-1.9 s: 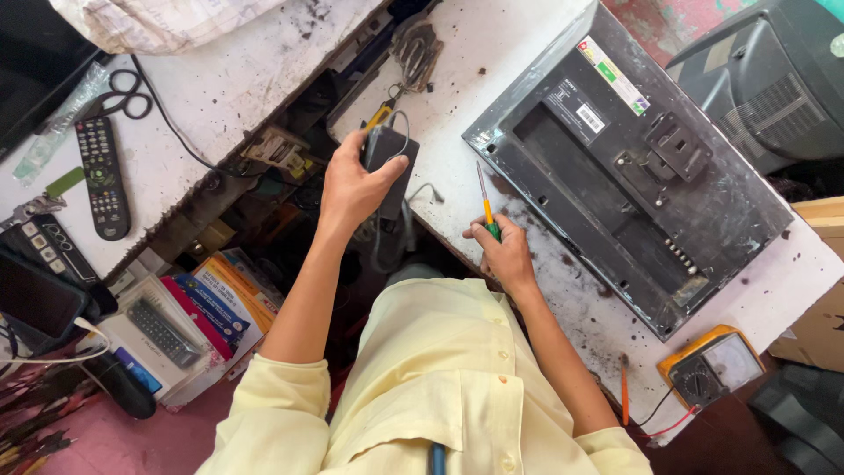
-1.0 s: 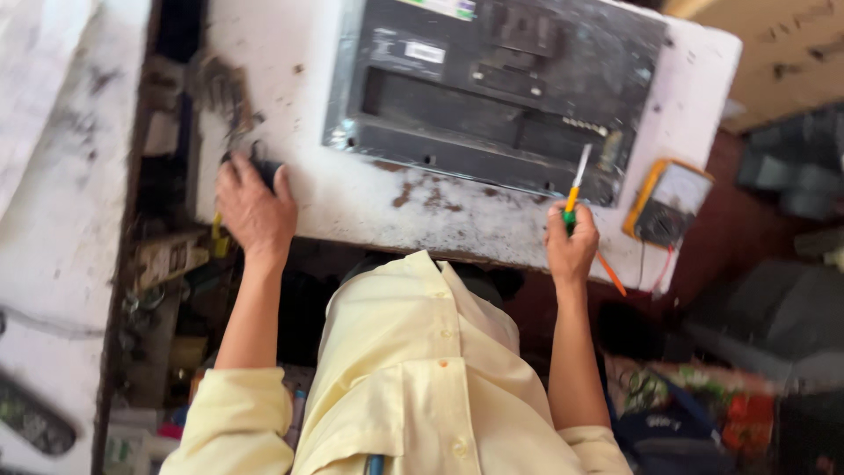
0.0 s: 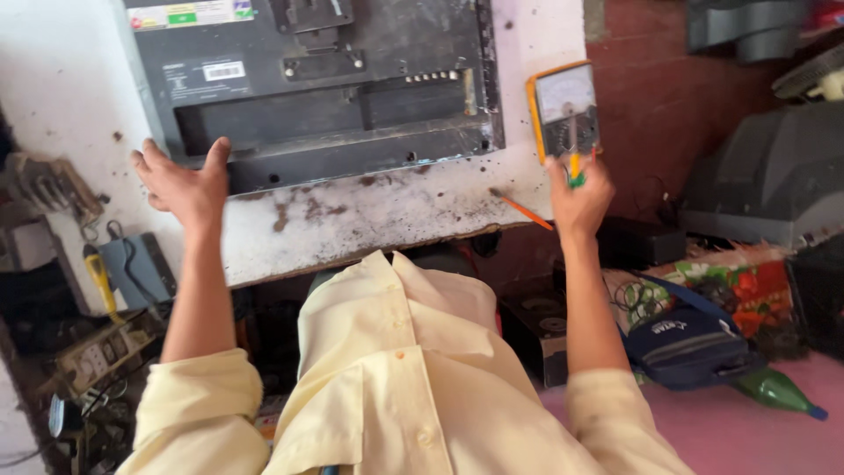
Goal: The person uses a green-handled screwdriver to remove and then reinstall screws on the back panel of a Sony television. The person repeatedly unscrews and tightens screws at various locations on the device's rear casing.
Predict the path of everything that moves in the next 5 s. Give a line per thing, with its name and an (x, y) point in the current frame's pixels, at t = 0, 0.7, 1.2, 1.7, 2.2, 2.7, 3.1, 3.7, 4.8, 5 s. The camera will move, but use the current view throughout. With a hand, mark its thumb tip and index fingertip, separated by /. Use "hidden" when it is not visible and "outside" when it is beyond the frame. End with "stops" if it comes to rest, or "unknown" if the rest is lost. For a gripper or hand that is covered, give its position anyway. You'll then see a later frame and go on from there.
green-handled screwdriver: (575, 165) (485, 268) (513, 172) (463, 161) (464, 123) (441, 118) (372, 131) (274, 207) (334, 234) (328, 249)
Sony television: (316, 66) (328, 69) (328, 69) (320, 90) (318, 120) stops
left hand: (222, 140)/(144, 135) (313, 300)/(309, 305) (248, 199)/(200, 177) (280, 208)/(240, 182) (258, 207)/(250, 216) (264, 209)/(224, 194) (311, 200)/(318, 185) (148, 147)/(168, 140) (317, 282)/(322, 227) (314, 296)/(311, 243)
right hand: (549, 163)/(562, 168) (484, 289)/(489, 289) (492, 163)/(498, 132) (447, 166)/(455, 138) (472, 144)/(475, 117) (451, 125)/(451, 110) (390, 139)/(392, 126) (275, 225)/(260, 200) (335, 247)/(315, 225) (328, 262)/(310, 239)

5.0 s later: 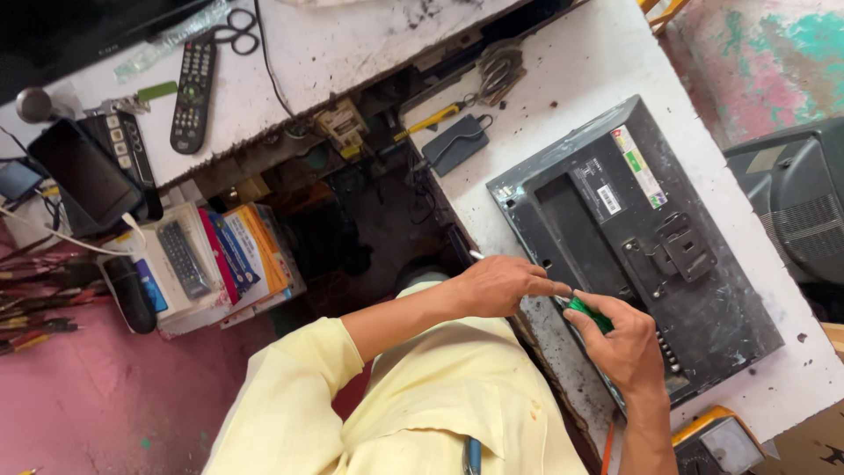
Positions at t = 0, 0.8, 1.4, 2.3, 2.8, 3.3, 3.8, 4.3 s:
green-handled screwdriver: (575, 305) (555, 307) (592, 349) (716, 358) (715, 355) (712, 354) (711, 346) (715, 343)
left hand: (513, 297)/(572, 288) (518, 294)/(527, 286) (561, 318)/(567, 319) (630, 313)/(685, 331) (629, 311)/(685, 330) (630, 311)/(686, 329) (680, 337)/(703, 338) (684, 331)/(697, 331)
right hand: (568, 310)/(581, 288) (552, 315)/(569, 303) (604, 347)/(617, 336) (752, 376)/(775, 376) (748, 372)/(772, 372) (739, 369)/(765, 372) (739, 360)/(757, 351) (739, 349)/(772, 338)

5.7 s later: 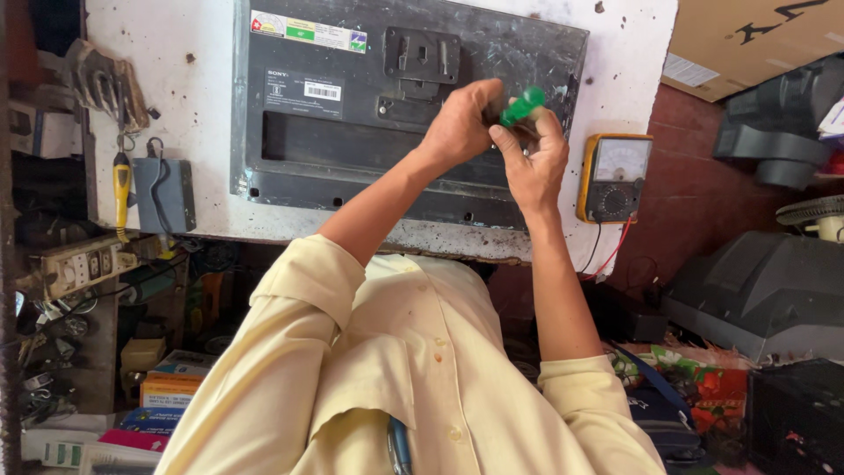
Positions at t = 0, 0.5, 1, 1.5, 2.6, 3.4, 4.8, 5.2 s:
green-handled screwdriver: (514, 112) (530, 124) (531, 122) (531, 123) (532, 132) (534, 140) (529, 131) (571, 133)
left hand: (506, 125)/(490, 113) (436, 150)/(436, 138) (437, 167)/(438, 162) (334, 182)/(335, 171) (337, 214)/(343, 206) (317, 196)/(317, 183) (498, 144)/(505, 135) (498, 140)/(499, 137)
right hand: (494, 129)/(513, 104) (506, 127)/(521, 105) (504, 128)/(520, 108) (505, 124)/(522, 101) (505, 130)/(520, 113) (507, 130)/(523, 115) (522, 134)/(527, 120) (557, 130)/(569, 119)

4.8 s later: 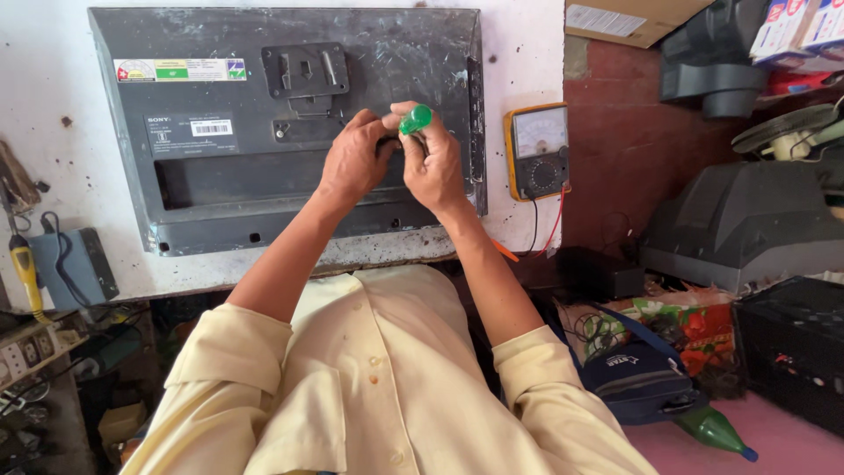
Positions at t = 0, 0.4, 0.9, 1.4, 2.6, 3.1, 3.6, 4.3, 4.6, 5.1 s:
green-handled screwdriver: (410, 124) (449, 118) (516, 75) (506, 72) (523, 52) (518, 51) (497, 62) (497, 71) (488, 78) (498, 69)
left hand: (390, 143)/(394, 133) (390, 139)/(390, 136) (366, 146)/(367, 139) (425, 94)/(424, 93) (519, 64)/(537, 40) (520, 31)/(485, 19) (425, 102)/(427, 84) (452, 98)/(452, 90) stops
right hand: (397, 131)/(396, 116) (434, 118)/(442, 104) (498, 73)/(513, 64) (486, 72)/(500, 64) (477, 78)/(490, 74) (488, 64)/(493, 52) (477, 71)/(485, 47) (472, 78)/(487, 57) (462, 79)/(478, 54) (467, 80)/(482, 51)

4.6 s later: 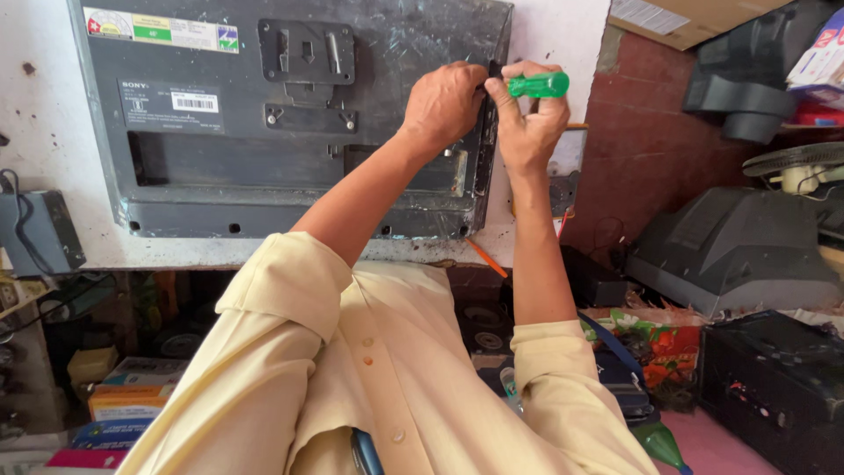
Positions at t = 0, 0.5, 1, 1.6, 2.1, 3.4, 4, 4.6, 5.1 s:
green-handled screwdriver: (524, 86) (537, 82) (536, 84) (529, 81) (556, 257) (515, 273) (513, 281) (507, 276) (485, 259)
right hand: (495, 85)/(518, 61) (500, 87)/(523, 58) (503, 86)/(519, 74) (504, 81)/(518, 78) (533, 244)/(551, 242) (485, 253)/(488, 256) (480, 280)/(535, 259) (491, 268)/(506, 251) (527, 268)/(505, 286)

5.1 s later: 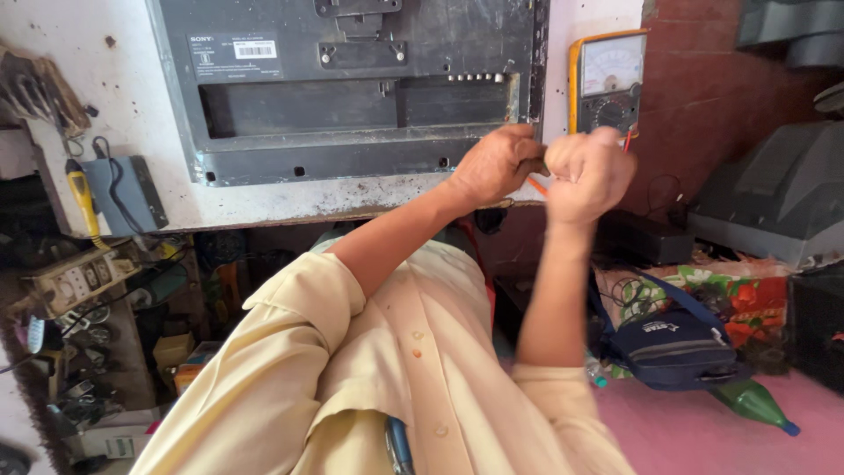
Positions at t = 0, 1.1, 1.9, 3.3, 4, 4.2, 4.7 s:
green-handled screwdriver: (554, 158) (565, 153) (563, 159) (561, 152) (575, 152) (579, 150) (578, 163)
left hand: (540, 168)/(543, 161) (548, 169)/(543, 153) (540, 163)/(551, 149) (537, 159)/(544, 154) (540, 158)/(541, 142) (526, 154)/(530, 130) (474, 134)/(471, 130)
right hand: (606, 140)/(580, 173) (574, 149)/(595, 130) (577, 164)/(585, 138) (572, 170)/(587, 133) (545, 151)/(569, 132) (551, 150)/(569, 139) (552, 159)/(571, 147)

